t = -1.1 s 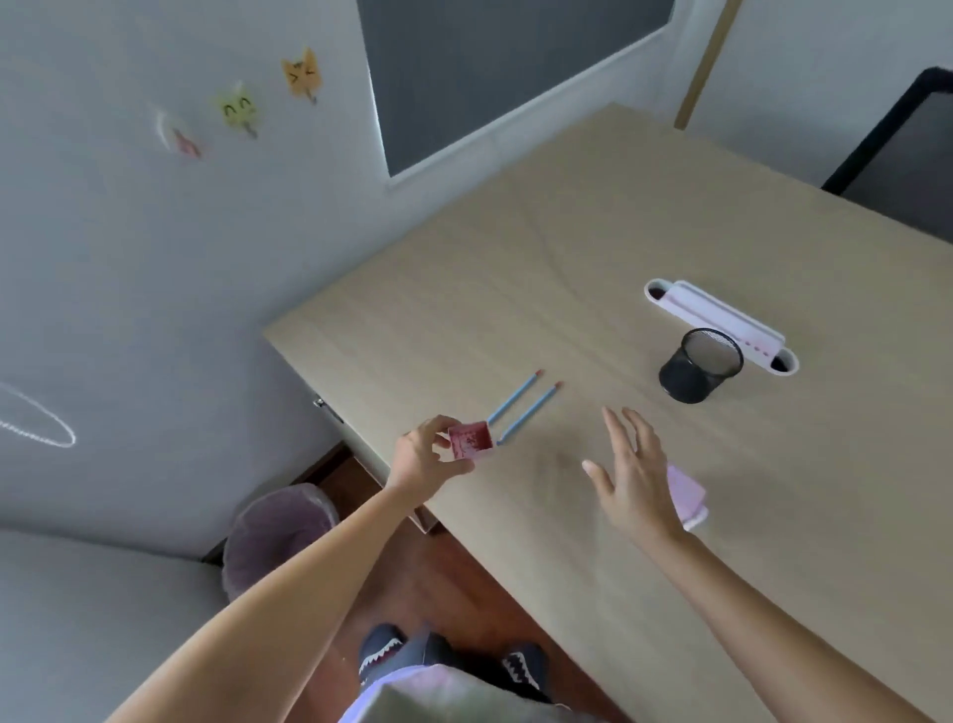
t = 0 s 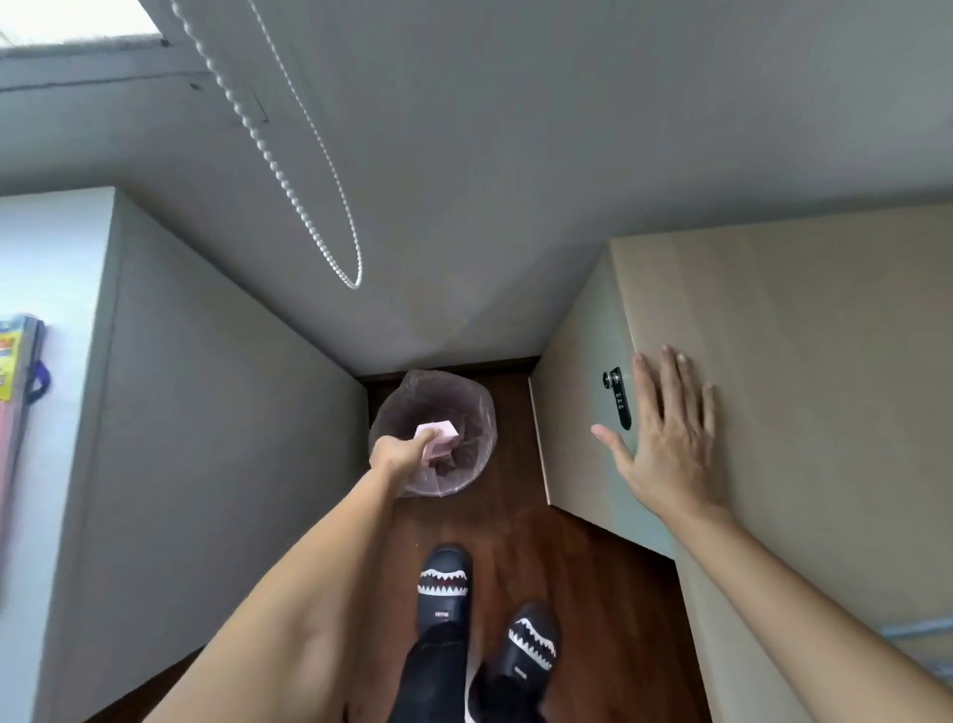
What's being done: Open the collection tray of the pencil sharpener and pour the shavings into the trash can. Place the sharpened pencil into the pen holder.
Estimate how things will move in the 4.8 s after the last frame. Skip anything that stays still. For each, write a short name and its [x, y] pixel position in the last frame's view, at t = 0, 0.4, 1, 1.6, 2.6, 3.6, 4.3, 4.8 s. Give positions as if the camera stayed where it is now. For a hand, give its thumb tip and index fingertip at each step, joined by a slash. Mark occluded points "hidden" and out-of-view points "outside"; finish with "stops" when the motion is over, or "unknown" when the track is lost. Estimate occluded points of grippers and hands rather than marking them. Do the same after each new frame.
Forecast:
pink translucent shavings tray: [438, 438] [436, 431] [427, 420] [428, 427] [765, 534] outside outside hidden
left hand: [437, 423]/[423, 451] [428, 414]/[428, 432] [415, 411]/[429, 429] [414, 415]/[421, 433] [714, 565]/[751, 511] outside outside outside/[948, 582]
right hand: [601, 422]/[647, 356] [599, 419]/[644, 355] [598, 420]/[640, 353] [595, 423]/[640, 355] outside outside outside outside

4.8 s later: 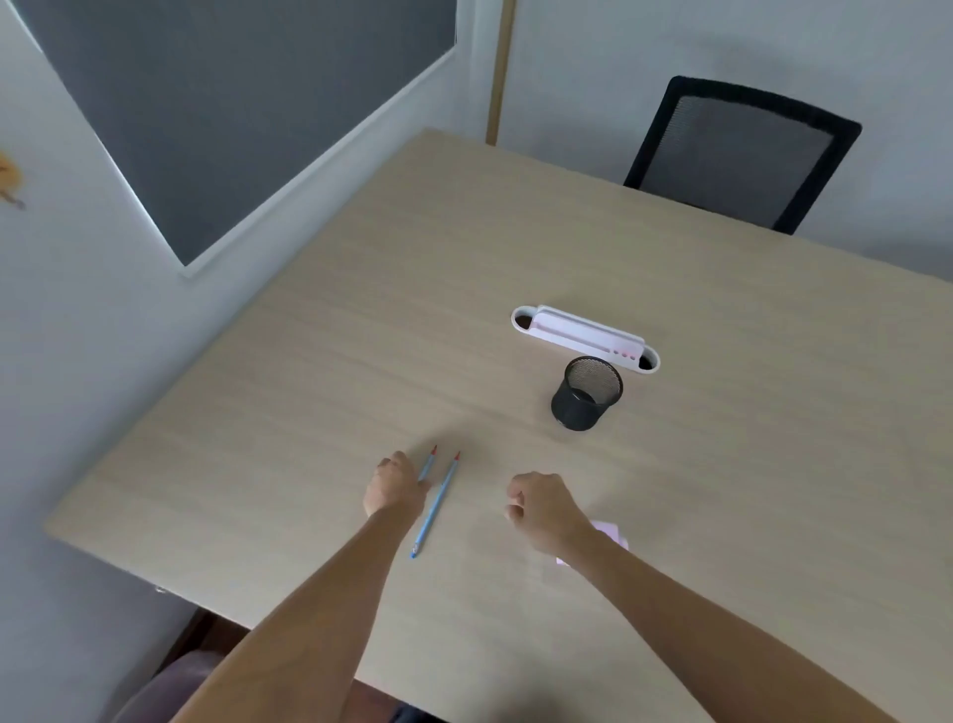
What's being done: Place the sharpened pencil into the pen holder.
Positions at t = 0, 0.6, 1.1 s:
light blue pencil: [424, 470] [410, 446] [571, 333]
light blue pencil: [436, 504] [455, 512] [652, 349]
left hand: [427, 481]/[406, 471] [409, 425]/[404, 430] [571, 320]/[566, 324]
right hand: [516, 505]/[517, 507] [459, 490]/[466, 482] [662, 341]/[657, 348]

